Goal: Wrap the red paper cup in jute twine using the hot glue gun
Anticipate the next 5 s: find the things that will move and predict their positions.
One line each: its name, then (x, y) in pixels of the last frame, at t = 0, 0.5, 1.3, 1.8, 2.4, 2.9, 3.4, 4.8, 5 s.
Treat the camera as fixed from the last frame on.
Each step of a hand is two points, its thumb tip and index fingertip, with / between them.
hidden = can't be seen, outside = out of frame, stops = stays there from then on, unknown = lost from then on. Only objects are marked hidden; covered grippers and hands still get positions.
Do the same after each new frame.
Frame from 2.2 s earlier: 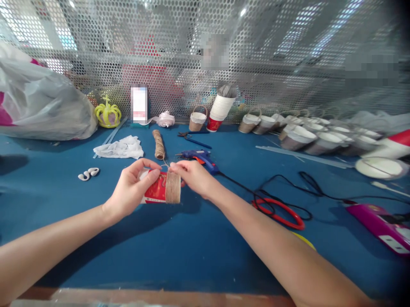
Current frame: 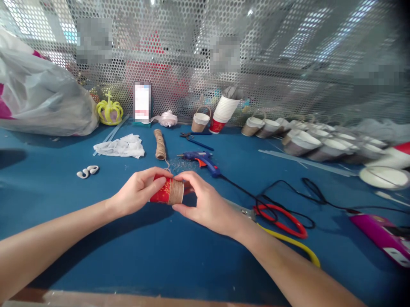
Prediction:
blue hot glue gun: (202, 159) (202, 159) (218, 161) (211, 191) (205, 204) (207, 204) (207, 198) (212, 194) (212, 194)
left hand: (167, 179)/(173, 179) (165, 180)/(163, 184) (162, 180)/(161, 184) (162, 177)/(161, 181) (163, 177)/(160, 181) (163, 178)/(160, 182) (163, 179)/(161, 182) (163, 184)/(163, 185) (163, 183)/(163, 185)
right hand: (175, 205)/(173, 180) (187, 177)/(188, 166) (208, 172)/(210, 174) (204, 202)/(218, 215) (202, 209)/(212, 215) (204, 208)/(213, 214) (205, 209)/(214, 215) (211, 206)/(211, 212) (212, 205)/(213, 212)

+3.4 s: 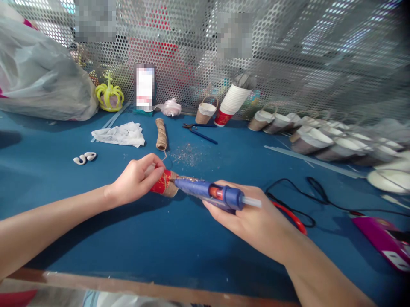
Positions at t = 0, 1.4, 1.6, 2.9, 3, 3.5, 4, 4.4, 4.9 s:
blue hot glue gun: (210, 192) (215, 187) (215, 188) (214, 194) (214, 194) (214, 196) (212, 198) (209, 203) (216, 186)
right hand: (205, 202)/(215, 209) (213, 200)/(212, 206) (213, 199)/(214, 206) (213, 199)/(221, 210) (214, 200)/(221, 210) (212, 203)/(218, 214) (210, 207)/(222, 217) (207, 210)/(212, 216) (211, 198)/(220, 209)

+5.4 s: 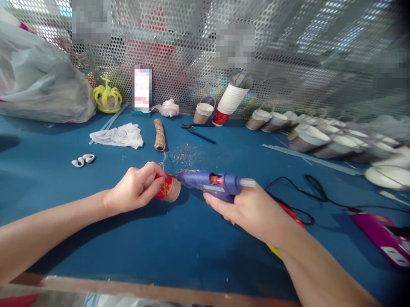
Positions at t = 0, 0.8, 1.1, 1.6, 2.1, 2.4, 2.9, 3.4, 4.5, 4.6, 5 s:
red paper cup partly wrapped in twine: (165, 187) (164, 186) (166, 187) (167, 189) (168, 193) (163, 189) (167, 192) (168, 194) (166, 188) (159, 177) (155, 175)
blue hot glue gun: (211, 182) (227, 160) (219, 147) (199, 151) (211, 156) stops
left hand: (160, 179)/(162, 181) (160, 177)/(160, 180) (160, 181)/(163, 182) (161, 185)/(164, 187) (163, 186)/(166, 185) (165, 171)/(162, 172) (166, 177)/(164, 178) (164, 182)/(164, 183) (160, 177)/(162, 174) (156, 161)/(155, 162) (154, 155)/(152, 157)
right hand: (206, 196)/(221, 207) (215, 174)/(224, 181) (214, 151)/(217, 161) (198, 151)/(198, 161) (168, 166)/(169, 169) (180, 155)/(183, 159) (178, 158)/(181, 162) (174, 163)/(177, 167) (173, 161)/(170, 171) (179, 154)/(172, 163) (163, 181)/(167, 159)

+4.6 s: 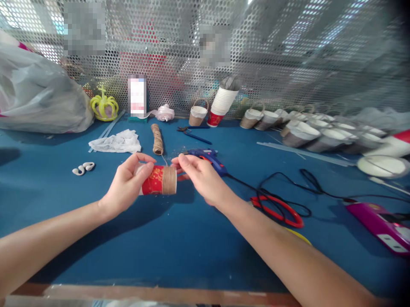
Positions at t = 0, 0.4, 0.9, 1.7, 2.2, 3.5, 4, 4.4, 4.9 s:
blue hot glue gun: (208, 157) (208, 157) (208, 157) (208, 157) (204, 155) (196, 182) (193, 190) (193, 191) (198, 179)
left hand: (154, 165)/(153, 165) (151, 159)/(150, 161) (153, 162)/(152, 163) (156, 161)/(161, 161) (157, 169)/(153, 172) stops
right hand: (175, 157)/(169, 166) (162, 183)/(165, 163) (163, 184)/(166, 168) (168, 188)/(163, 164) (212, 163)/(212, 163) (192, 192)/(199, 199) (193, 198)/(201, 203) (194, 196)/(201, 202) (194, 188)/(201, 194)

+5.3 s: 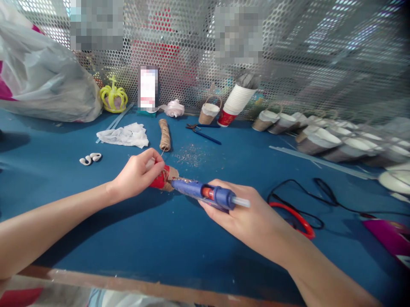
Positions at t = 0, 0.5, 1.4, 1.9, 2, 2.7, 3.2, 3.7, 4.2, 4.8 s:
red paper cup partly wrapped in twine: (163, 177) (164, 179) (166, 181) (165, 179) (164, 179) (163, 178) (163, 177) (166, 179) (169, 183) (165, 182)
blue hot glue gun: (203, 192) (210, 180) (210, 172) (212, 179) (211, 179) (209, 184) (208, 186) (218, 148) hidden hidden
spool of jute twine: (165, 135) (165, 135) (165, 135) (165, 135) (165, 135) (165, 135) (165, 135) (165, 135) (165, 135) (153, 137)
left hand: (164, 163)/(160, 167) (165, 168)/(162, 170) (164, 172)/(163, 174) (165, 169)/(162, 171) (165, 167)/(161, 171) (164, 166)/(160, 170) (164, 165)/(160, 169) (163, 169)/(161, 171) (166, 176)/(165, 178) (168, 169)/(165, 164)
right hand: (204, 198)/(210, 206) (205, 189)/(213, 199) (203, 182)/(219, 200) (206, 187)/(221, 202) (206, 189)/(217, 202) (204, 194)/(211, 202) (203, 196)/(214, 205) (212, 152)/(216, 162) (189, 151)/(194, 164) (179, 146)/(182, 153)

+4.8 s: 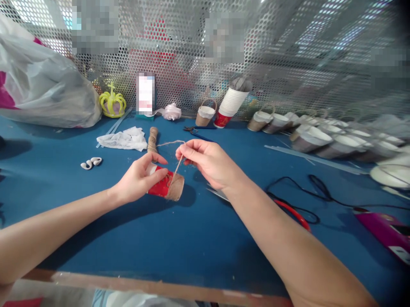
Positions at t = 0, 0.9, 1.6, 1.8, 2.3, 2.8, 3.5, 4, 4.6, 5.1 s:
red paper cup partly wrapped in twine: (165, 183) (167, 186) (167, 186) (167, 186) (167, 185) (166, 173) (165, 175) stops
blue hot glue gun: hidden (216, 158) (216, 158) (216, 158) (216, 158) (216, 158) (216, 158) (210, 156) (214, 155) (210, 171)
left hand: (167, 170)/(165, 166) (168, 180)/(166, 175) (165, 184)/(165, 178) (166, 183)/(166, 178) (165, 177)/(162, 174) (162, 177)/(163, 169) (164, 161)/(166, 165) (163, 170)/(164, 169) stops
right hand: (177, 149)/(180, 155) (171, 156)/(174, 164) (168, 163)/(171, 168) (168, 164)/(171, 169) (167, 165)/(170, 171) (175, 148)/(167, 164) (172, 179)/(173, 157) (215, 166)/(217, 166) (203, 170)/(205, 171) (199, 184)/(212, 198)

